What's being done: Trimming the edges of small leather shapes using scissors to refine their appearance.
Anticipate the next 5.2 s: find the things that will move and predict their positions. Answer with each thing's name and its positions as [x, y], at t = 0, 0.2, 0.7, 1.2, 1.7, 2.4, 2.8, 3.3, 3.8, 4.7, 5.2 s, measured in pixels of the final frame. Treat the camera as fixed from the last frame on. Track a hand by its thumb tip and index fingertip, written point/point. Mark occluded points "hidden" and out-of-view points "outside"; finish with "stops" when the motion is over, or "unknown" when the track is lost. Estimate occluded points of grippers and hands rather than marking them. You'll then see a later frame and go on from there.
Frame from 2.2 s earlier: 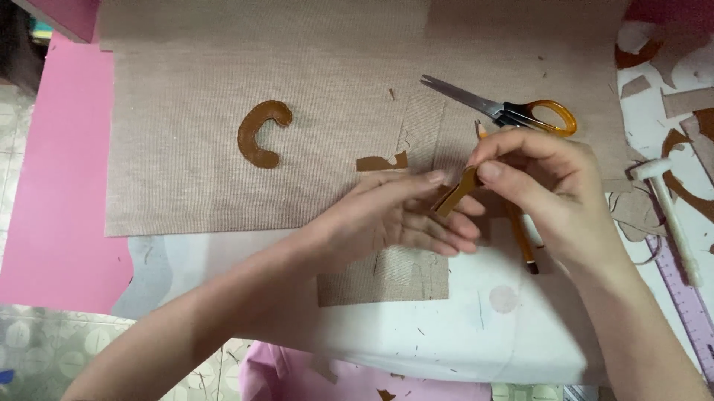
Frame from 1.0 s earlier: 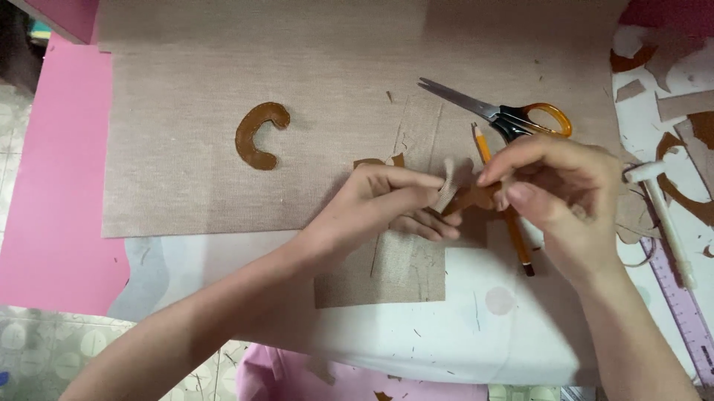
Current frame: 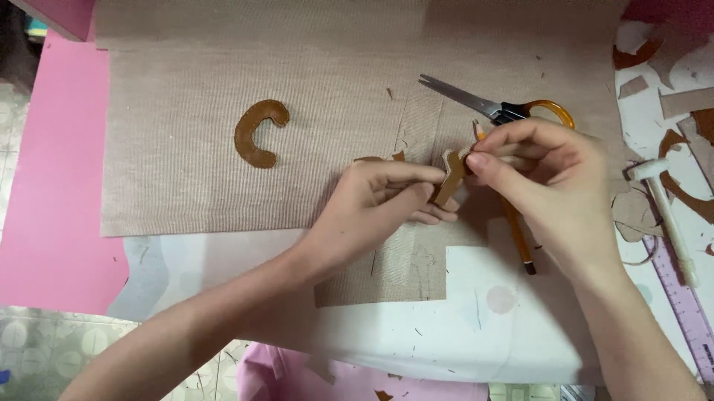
left hand: [430, 185]/[456, 177] [440, 195]/[457, 179] [440, 198]/[455, 182] [445, 206]/[461, 186] [445, 205]/[463, 189] [444, 206]/[456, 187] [445, 205]/[457, 192] [439, 197]/[452, 184] [438, 201]/[451, 187] [442, 209]/[457, 191] [446, 204]/[449, 184]
right hand: [468, 160]/[477, 150] [471, 156]/[482, 148] [475, 153]/[485, 148] [473, 156]/[487, 149] [474, 160]/[488, 148] [479, 162]/[491, 141] [479, 162]/[491, 140] [485, 157]/[474, 151] [467, 171]/[465, 170] [467, 173]/[472, 175] [458, 195]/[456, 181]

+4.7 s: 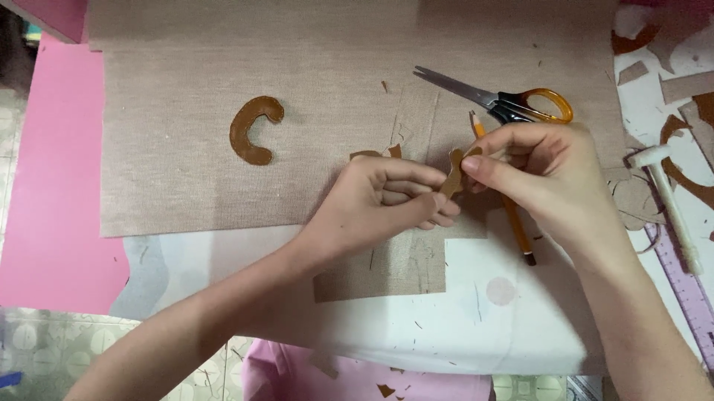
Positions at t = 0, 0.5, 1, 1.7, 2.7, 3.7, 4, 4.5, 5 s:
small brown three-toed leather cutout: [453, 176] [448, 176] [447, 228] [446, 205] [437, 184] [434, 178] [428, 191] [448, 184] [442, 178]
left hand: [437, 201]/[453, 182] [440, 195]/[443, 174] [429, 224]/[423, 237] [439, 218]/[438, 212] [441, 197]/[440, 190] [434, 183]/[430, 193] [437, 186]/[431, 197] [439, 212]/[441, 186] [434, 196]/[437, 172]
right hand: [463, 163]/[468, 166] [453, 186]/[451, 172] [475, 247]/[471, 255] [461, 193]/[466, 196] [444, 186]/[450, 188] [444, 192]/[447, 196] [447, 187]/[449, 194] [463, 184]/[473, 195] [457, 178]/[472, 193]

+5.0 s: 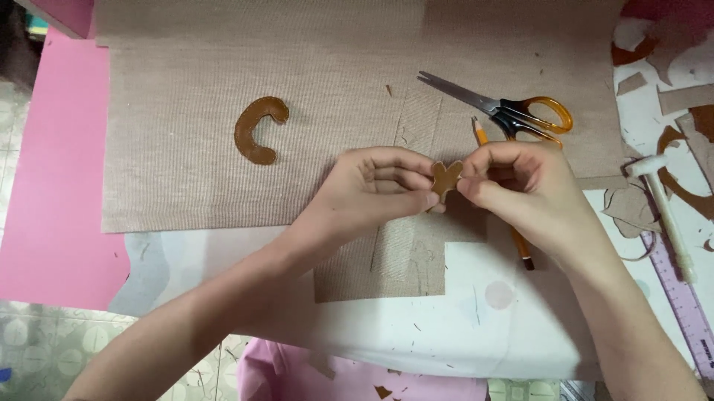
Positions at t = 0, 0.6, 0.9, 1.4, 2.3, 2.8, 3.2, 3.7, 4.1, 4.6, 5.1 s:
small brown three-toed leather cutout: [444, 183] [434, 162] [426, 154] [414, 145] [415, 150] [427, 170] [429, 176] [426, 169] [429, 168] [435, 175] [439, 211]
scissors with orange and black handles: [495, 108] [495, 108] [495, 108] [498, 106] [495, 254] [457, 230] [459, 227] [460, 219] [464, 216] [464, 216] [529, 263]
left hand: [436, 200]/[439, 176] [426, 171]/[427, 160] [418, 164]/[415, 153] [406, 153]/[403, 146] [403, 161]/[397, 148] [415, 184]/[411, 165] [421, 188]/[414, 170] [417, 179]/[412, 164] [416, 181]/[411, 164] [422, 189]/[414, 165] [427, 215]/[401, 178]
right hand: [458, 183]/[473, 197] [447, 176]/[446, 178] [496, 136]/[480, 132] [554, 152]/[552, 120] [471, 300]/[481, 271] [436, 289]/[490, 271] [440, 288]/[485, 269] [439, 270]/[487, 263] [448, 259]/[505, 264] [450, 263]/[504, 260] [606, 305]/[612, 345]

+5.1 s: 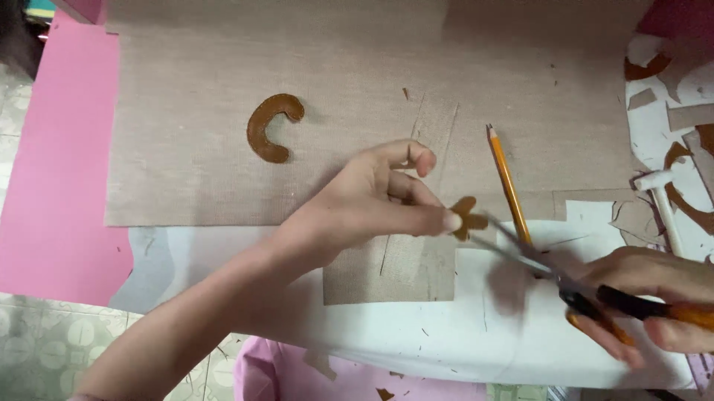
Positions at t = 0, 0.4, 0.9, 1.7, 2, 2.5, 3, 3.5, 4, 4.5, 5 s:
small brown three-toed leather cutout: [464, 219] [473, 274] [467, 286] [468, 286] [469, 291] [467, 300] [473, 250] [468, 191] [466, 188] [472, 189] [484, 175]
scissors with orange and black handles: [554, 275] [542, 312] [544, 322] [538, 325] [534, 323] [536, 332] [536, 324] [472, 227] stops
left hand: [452, 223]/[424, 183] [455, 267]/[443, 223] [453, 286]/[448, 235] [456, 287]/[445, 235] [452, 291]/[441, 238] [452, 303]/[444, 248] [461, 253]/[427, 209] [453, 196]/[405, 176] [456, 195]/[407, 177] [455, 198]/[418, 182] [470, 217]/[465, 169]
right hand: [641, 322]/[631, 358] [604, 350]/[626, 365] [599, 354]/[631, 365] [596, 358]/[613, 353] [604, 365]/[620, 365] [594, 377]/[626, 363] [586, 383]/[569, 349] [483, 229]/[490, 207] [475, 197]/[487, 210] [586, 124]/[580, 141] [503, 172]/[506, 163]

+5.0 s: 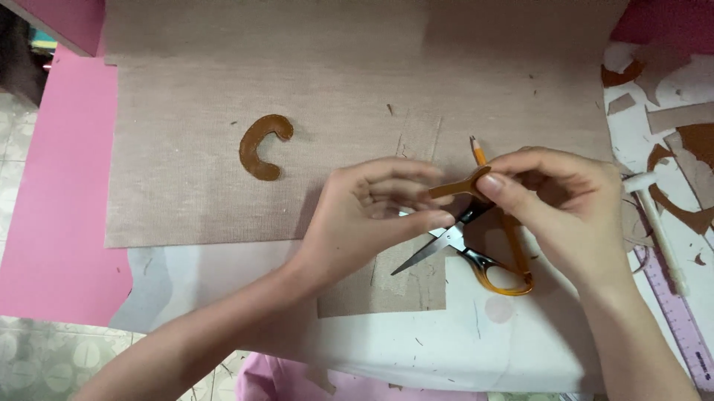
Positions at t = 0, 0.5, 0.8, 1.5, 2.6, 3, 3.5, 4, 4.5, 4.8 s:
small brown three-toed leather cutout: [464, 185] [457, 190] [465, 187] [462, 189] [453, 193] [452, 195] [456, 197] [453, 201] [462, 191] [462, 191]
left hand: [448, 226]/[443, 180] [443, 210]/[448, 194] [436, 196]/[449, 200] [437, 198]/[441, 199] [436, 200]/[439, 209] [434, 203]/[439, 210] [439, 207]/[441, 210] [441, 210]/[442, 211] [433, 196]/[439, 201] [433, 198]/[442, 202]
right hand: [481, 181]/[484, 173] [477, 182]/[482, 178] [480, 183]/[483, 175] [478, 184]/[482, 179] [472, 187]/[472, 196] [472, 202]/[475, 181] [476, 207]/[475, 185] [462, 199]/[462, 198] [473, 189]/[477, 188] [474, 187]/[478, 190]

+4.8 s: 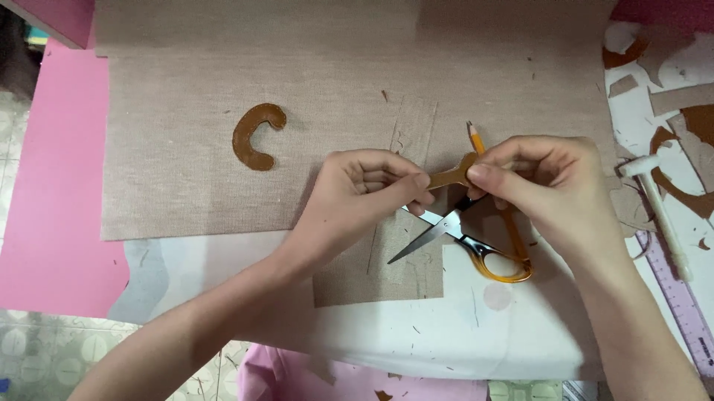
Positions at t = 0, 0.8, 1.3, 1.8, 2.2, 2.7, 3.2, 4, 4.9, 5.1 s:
small brown three-toed leather cutout: [455, 176] [457, 175] [456, 173] [436, 196] [410, 153] [432, 187] [423, 170] [430, 200] [455, 202] [455, 204]
left hand: [425, 183]/[435, 187] [432, 188]/[435, 184] [433, 190]/[434, 181] [435, 209]/[432, 204] [413, 165]/[413, 164] [428, 204]/[433, 194] [431, 179]/[432, 173] [443, 224]/[435, 224] [446, 215]/[453, 206] [444, 214]/[449, 207]
right hand: [469, 171]/[473, 175] [471, 172]/[475, 175] [474, 169]/[481, 172] [444, 201]/[440, 198] [478, 142]/[467, 136] [440, 198]/[441, 195] [448, 176]/[443, 185] [441, 202]/[432, 197] [446, 190]/[441, 185] [446, 187]/[441, 182]

